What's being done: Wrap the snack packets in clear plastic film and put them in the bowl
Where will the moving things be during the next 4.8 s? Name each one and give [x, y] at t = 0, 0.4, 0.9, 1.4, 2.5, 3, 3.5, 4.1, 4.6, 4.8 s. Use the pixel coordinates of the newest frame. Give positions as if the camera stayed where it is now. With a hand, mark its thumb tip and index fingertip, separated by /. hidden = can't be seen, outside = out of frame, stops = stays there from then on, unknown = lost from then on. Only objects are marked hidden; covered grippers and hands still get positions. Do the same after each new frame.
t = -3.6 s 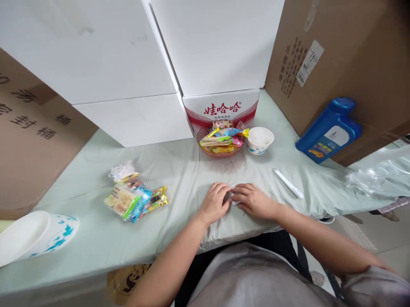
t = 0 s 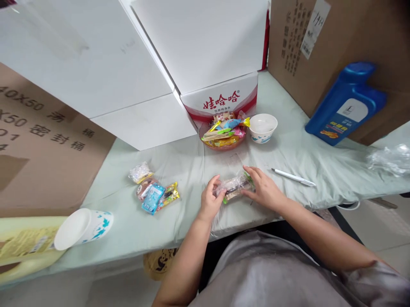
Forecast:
green-edged cracker packet: [234, 187] [246, 180] [243, 183] [243, 183] [242, 185] [235, 118] [219, 129] stops
clear plastic film sheet: [233, 183] [233, 181] [230, 182] [234, 176] [237, 202] [237, 202] [237, 202] [242, 193] [239, 198] [236, 200]
left hand: [224, 189]/[217, 178] [204, 183]/[200, 183] [213, 194]/[210, 189] [219, 188]/[218, 177] [227, 191]/[225, 177] [227, 192]/[226, 178] [226, 191]/[225, 178] [219, 213]/[220, 208] [205, 223]/[209, 224] [202, 195]/[202, 195]
right hand: [244, 187]/[243, 170] [274, 169]/[271, 165] [253, 161]/[251, 156] [247, 174]/[246, 168] [249, 197]/[243, 177] [235, 136]/[238, 124] [225, 136]/[224, 128] [283, 215]/[272, 207] [280, 213]/[276, 214] [264, 182]/[263, 184]

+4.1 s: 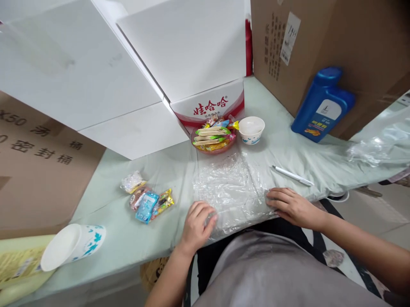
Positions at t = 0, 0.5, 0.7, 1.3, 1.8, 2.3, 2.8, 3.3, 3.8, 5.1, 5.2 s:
clear plastic film sheet: [231, 192] [226, 196] [222, 199] [218, 199] [219, 195] [226, 203] [227, 199] [227, 198] [233, 198] [240, 196] [241, 196]
left hand: [214, 215]/[215, 211] [201, 227]/[206, 227] [196, 199]/[197, 199] [192, 190]/[185, 183] [215, 205]/[210, 189] [203, 232]/[206, 223] [206, 219]/[203, 213] [201, 200]/[201, 199] [231, 208]/[225, 188] [250, 230]/[253, 213] [248, 227]/[252, 214]
right hand: [276, 212]/[265, 205] [271, 209]/[268, 211] [256, 181]/[255, 184] [249, 174]/[248, 165] [242, 207]/[236, 185] [268, 211]/[263, 211] [265, 190]/[263, 190] [261, 184]/[261, 184] [246, 213]/[241, 189] [236, 180]/[238, 177] [236, 179]/[238, 177]

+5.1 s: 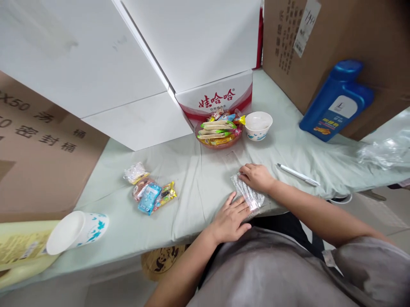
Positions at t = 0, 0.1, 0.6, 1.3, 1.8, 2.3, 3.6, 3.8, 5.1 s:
blue snack packet: [149, 198] [149, 198] [149, 198] [149, 198] [149, 198] [149, 198] [149, 198] [149, 198] [231, 185]
clear plastic film sheet: [248, 192] [248, 192] [248, 191] [245, 190] [245, 190] [239, 184] [255, 121] [255, 122] [259, 117]
clear plastic film sheet: [149, 195] [149, 195] [149, 195] [149, 195] [149, 195] [149, 195] [149, 195] [149, 195] [231, 181]
left hand: [252, 226]/[255, 210] [250, 223]/[254, 211] [236, 190]/[243, 190] [236, 190]/[241, 189] [235, 190]/[241, 190] [231, 189]/[237, 188] [233, 186]/[236, 186] [233, 186]/[236, 185] [224, 175]/[226, 174]
right hand: [239, 176]/[242, 174] [239, 176]/[242, 173] [243, 169]/[243, 166] [254, 210]/[250, 211] [255, 211]/[250, 215] [240, 176]/[237, 175] [246, 129]/[253, 124] [246, 133]/[254, 124] [285, 171]/[281, 167]

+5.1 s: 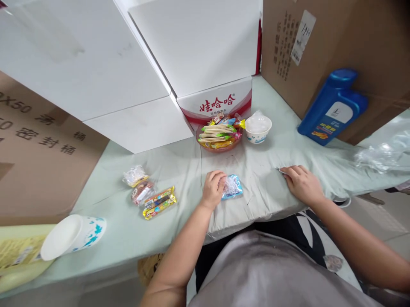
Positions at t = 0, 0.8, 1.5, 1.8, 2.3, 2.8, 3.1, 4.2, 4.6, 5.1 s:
blue snack packet: [231, 188] [232, 187] [234, 189] [233, 189] [235, 181] [235, 184] [236, 185] [236, 185] [240, 181] [214, 161]
clear plastic film sheet: [231, 184] [232, 185] [233, 185] [232, 185] [235, 180] [237, 183] [233, 184] [237, 197] stops
white pen-shaped cutter: [291, 175] [281, 174] [288, 175] stops
left hand: [224, 178]/[226, 176] [223, 183]/[224, 178] [231, 190]/[227, 178] [233, 191]/[228, 180] [210, 176]/[208, 177] [199, 195]/[197, 195] [217, 199]/[225, 193] [208, 231]/[213, 229] [241, 190]/[241, 175] [208, 165]/[206, 155]
right hand: [285, 174]/[280, 170] [269, 173]/[263, 171] [245, 182]/[244, 180] [235, 189]/[232, 184] [261, 176]/[259, 175] [271, 169]/[269, 168] [255, 190]/[250, 186] [279, 229]/[271, 228] [252, 177]/[243, 172] [251, 177]/[244, 174]

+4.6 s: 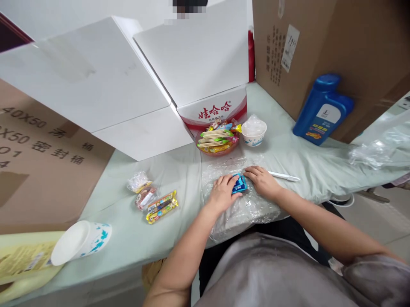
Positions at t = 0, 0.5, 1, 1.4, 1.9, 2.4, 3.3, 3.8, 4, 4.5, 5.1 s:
blue snack packet: [238, 183] [212, 164] [222, 128] stops
clear plastic film sheet: [237, 203] [237, 203] [237, 203] [237, 203] [241, 194] [238, 194] [236, 185] [236, 183] [235, 183] [228, 190] [241, 204]
left hand: [240, 192]/[239, 177] [207, 169]/[204, 159] [210, 133]/[218, 125] [216, 182]/[221, 181] [213, 222]/[215, 214] [207, 227]/[211, 226] [209, 187]/[211, 186] [219, 189]/[218, 182] [231, 204]/[226, 186] [216, 210]/[214, 189] [209, 227]/[213, 227]
right hand: [250, 178]/[242, 174] [249, 179]/[242, 176] [249, 178]/[242, 177] [249, 179]/[242, 176] [255, 171]/[251, 167] [274, 213]/[263, 213] [259, 166]/[261, 165] [252, 165]/[254, 163] [254, 162]/[256, 160] [244, 200]/[240, 177] [275, 207]/[269, 208]

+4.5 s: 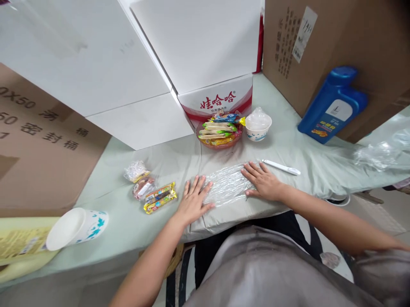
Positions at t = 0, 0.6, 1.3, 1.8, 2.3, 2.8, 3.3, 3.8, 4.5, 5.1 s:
clear plastic film sheet: [227, 184] [241, 200] [238, 190] [243, 195] [246, 189] [243, 184] [238, 178] [244, 195] [241, 184] [248, 135]
left hand: [215, 204]/[213, 183] [207, 220]/[211, 220] [210, 191]/[207, 182] [236, 209]/[234, 194] [250, 226]/[256, 208] [246, 224]/[248, 195] [244, 219]/[248, 205] [238, 196]/[240, 192] [232, 193]/[239, 193] [224, 188]/[228, 188]
right hand: [243, 195]/[240, 172] [275, 204]/[268, 204] [263, 186]/[262, 177] [275, 206]/[266, 195] [265, 206]/[257, 208] [230, 170]/[229, 168] [244, 196]/[239, 187] [250, 216]/[243, 212] [245, 176]/[241, 172] [253, 140]/[244, 138]

